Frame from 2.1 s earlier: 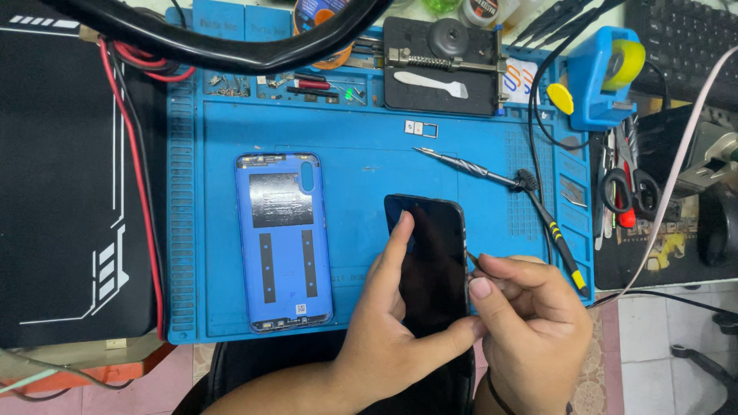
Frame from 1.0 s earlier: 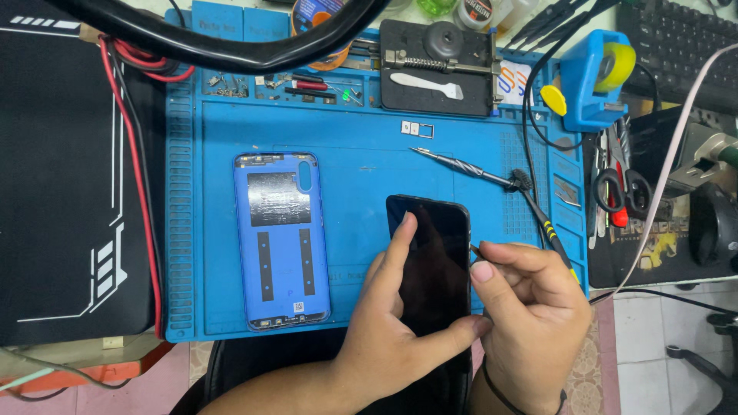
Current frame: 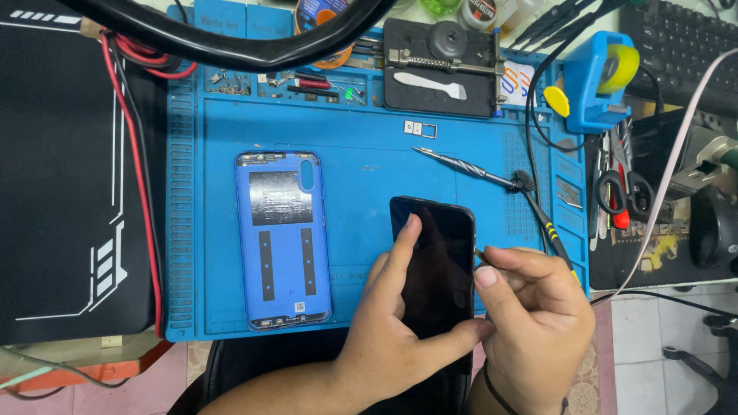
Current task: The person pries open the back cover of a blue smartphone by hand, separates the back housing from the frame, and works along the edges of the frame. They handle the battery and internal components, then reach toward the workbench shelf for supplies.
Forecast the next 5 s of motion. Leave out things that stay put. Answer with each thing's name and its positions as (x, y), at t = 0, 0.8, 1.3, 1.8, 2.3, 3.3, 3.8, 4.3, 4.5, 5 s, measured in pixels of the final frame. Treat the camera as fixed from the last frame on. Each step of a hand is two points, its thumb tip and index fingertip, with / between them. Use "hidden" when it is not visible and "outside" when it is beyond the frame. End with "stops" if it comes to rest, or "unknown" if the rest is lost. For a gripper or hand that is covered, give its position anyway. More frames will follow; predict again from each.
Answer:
black smartphone body: (436, 277) (436, 276) (435, 276) (436, 275) (433, 276) (436, 278) (436, 278) (422, 278) (419, 280) (416, 275)
small metal blade: (482, 257) (481, 256) (481, 257) (481, 255) (480, 256) (483, 257) (483, 258) (531, 199) (513, 26) (485, 156)
left hand: (478, 334)/(410, 219) (477, 334)/(410, 220) (476, 334)/(409, 219) (478, 333)/(409, 219) (479, 333)/(409, 218) (481, 334)/(411, 219) (480, 337)/(410, 221) (460, 322)/(395, 212) (455, 319)/(391, 209) (450, 316)/(393, 207)
right hand: (486, 271)/(502, 252) (485, 271)/(502, 252) (483, 271)/(501, 254) (483, 270)/(501, 253) (483, 271)/(500, 252) (486, 270)/(502, 253) (485, 272)/(501, 255) (543, 211)/(555, 192) (529, 57)/(540, 34) outside

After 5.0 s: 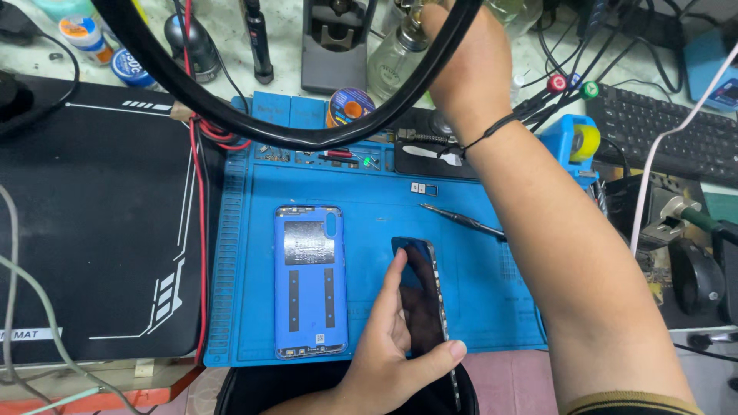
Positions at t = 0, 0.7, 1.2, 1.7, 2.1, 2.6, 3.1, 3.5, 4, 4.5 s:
black smartphone body: (424, 314) (429, 320) (426, 322) (427, 321) (426, 321) (428, 323) (431, 323) stops
small metal blade: (479, 213) (460, 319) (455, 320) (455, 321) (450, 321) (452, 326) stops
left hand: (454, 351)/(404, 254) (451, 365)/(399, 255) (453, 367)/(401, 255) (452, 366)/(404, 256) (452, 365)/(402, 256) (453, 371)/(407, 259) (455, 375)/(412, 260) stops
right hand: (435, 34)/(431, 26) (478, 320)/(466, 305) (471, 323)/(463, 308) (471, 326)/(462, 311) (468, 326)/(460, 314) (469, 329)/(460, 316) (475, 327)/(464, 314) (475, 325)/(462, 321) (478, 326)/(467, 315) (480, 327)/(466, 314)

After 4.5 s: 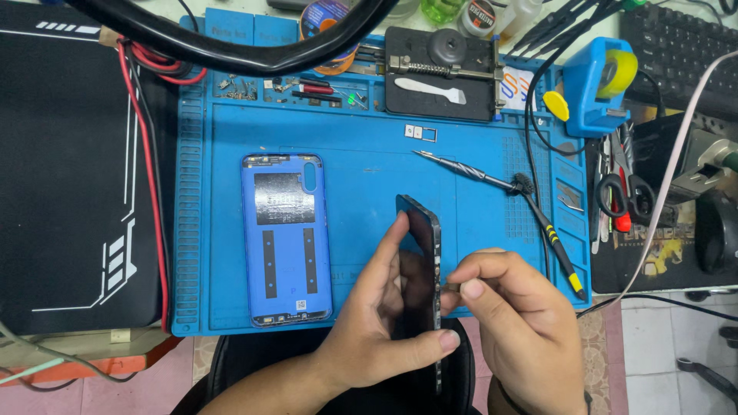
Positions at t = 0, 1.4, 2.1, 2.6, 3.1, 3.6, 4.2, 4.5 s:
black smartphone body: (424, 288) (412, 292) (411, 293) (411, 296) (410, 289) stops
small metal blade: (451, 287) (434, 290) (428, 287) (430, 290) (494, 159) (463, 217) (434, 272) (427, 274)
left hand: (445, 342)/(404, 216) (432, 341)/(388, 215) (431, 340)/(385, 213) (430, 345)/(387, 217) (431, 333)/(381, 209) (427, 325)/(384, 212) (430, 317)/(372, 204) (429, 320)/(370, 206)
right hand: (475, 288)/(461, 274) (454, 289)/(440, 281) (446, 289)/(436, 279) (449, 290)/(434, 286) (510, 179)/(517, 159) outside (450, 273)/(446, 264) (444, 279)/(442, 270)

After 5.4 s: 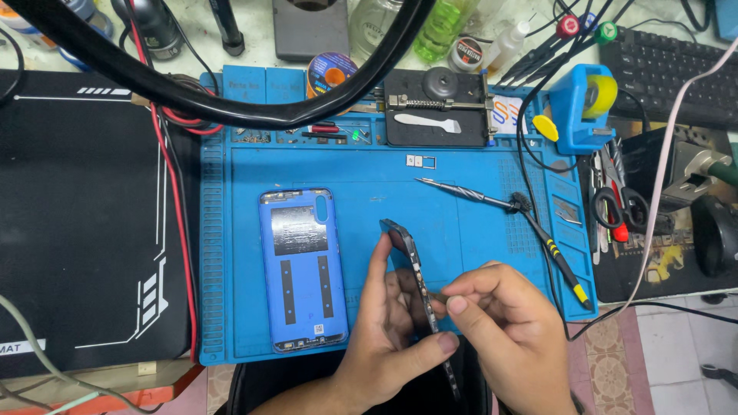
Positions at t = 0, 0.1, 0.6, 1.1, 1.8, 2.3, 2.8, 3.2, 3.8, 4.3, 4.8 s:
black smartphone body: (421, 308) (421, 309) (426, 311) (427, 310) (429, 298) (441, 299) (445, 298) (446, 300) (437, 297) (440, 299) (443, 300)
small metal blade: (439, 297) (439, 298) (443, 300) (445, 299) (479, 268) (482, 267) (483, 268) (485, 273) (476, 280) (484, 274) (485, 270)
left hand: (446, 345)/(385, 234) (446, 345)/(384, 235) (447, 349)/(392, 237) (448, 350)/(395, 237) (465, 338)/(400, 236) (487, 344)/(420, 245) (491, 346)/(420, 244) (491, 348)/(423, 244) (478, 341)/(413, 242) (483, 345)/(421, 244) (488, 349)/(424, 246)
right hand: (456, 299)/(453, 293) (456, 301)/(452, 293) (460, 300)/(452, 293) (463, 299)/(452, 293) (491, 282)/(495, 265) (488, 285)/(501, 270) (489, 285)/(504, 272) (490, 288)/(504, 275) (483, 300)/(495, 283) (490, 293)/(505, 276) (488, 288)/(506, 273)

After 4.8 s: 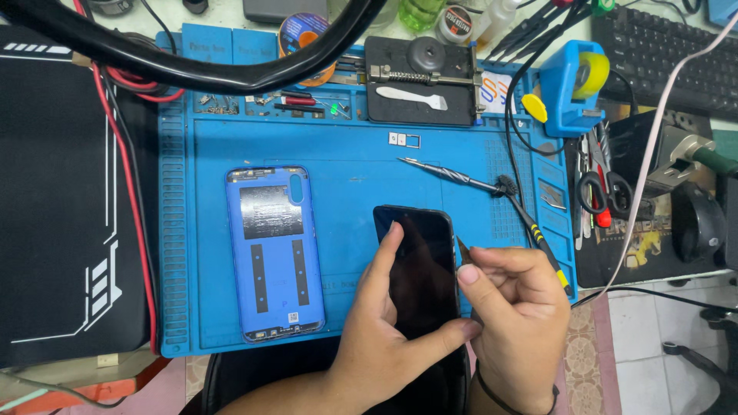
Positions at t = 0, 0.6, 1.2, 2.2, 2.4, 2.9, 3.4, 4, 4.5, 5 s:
black smartphone body: (421, 284) (424, 286) (426, 286) (427, 286) (427, 286) (427, 286) (427, 286) (385, 299) (421, 306) (428, 253)
small metal blade: (465, 252) (466, 254) (467, 253) (470, 256) (470, 256) (470, 257) (470, 257) (478, 236) (487, 237) (487, 237)
left hand: (466, 333)/(403, 228) (468, 335)/(400, 228) (470, 336)/(402, 228) (472, 335)/(404, 228) (471, 334)/(404, 229) (470, 336)/(404, 228) (471, 336)/(403, 230) (407, 336)/(348, 220) (457, 377)/(390, 239) (290, 309)/(226, 241)
right hand: (468, 270)/(486, 255) (470, 272)/(488, 259) (473, 270)/(491, 257) (475, 272)/(492, 255) (473, 272)/(491, 255) (475, 274)/(491, 257) (475, 274)/(491, 257) (481, 244)/(487, 233) (438, 340)/(418, 285) (425, 286)/(430, 249)

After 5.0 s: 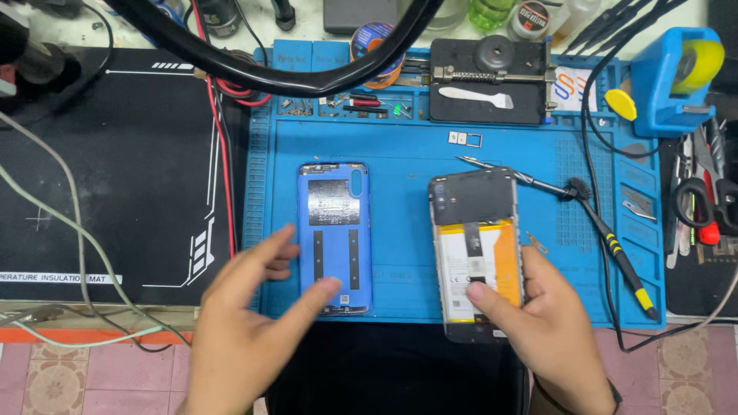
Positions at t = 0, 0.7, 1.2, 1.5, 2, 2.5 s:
black smartphone body: (476, 256) (435, 251) (430, 247) stops
blue phone back cover: (334, 237) (342, 240) (347, 262) (333, 263) (332, 239) (339, 230)
left hand: (333, 288)/(286, 224) (348, 281)/(311, 206) (348, 309)/(354, 243) (327, 321)/(348, 250) (319, 270)/(329, 224) (322, 246)/(340, 209)
right hand: (471, 289)/(481, 252) (423, 285)/(476, 232) (397, 313)/(396, 294) (388, 313)/(394, 310) (565, 234)/(550, 208) (615, 90)/(606, 73)

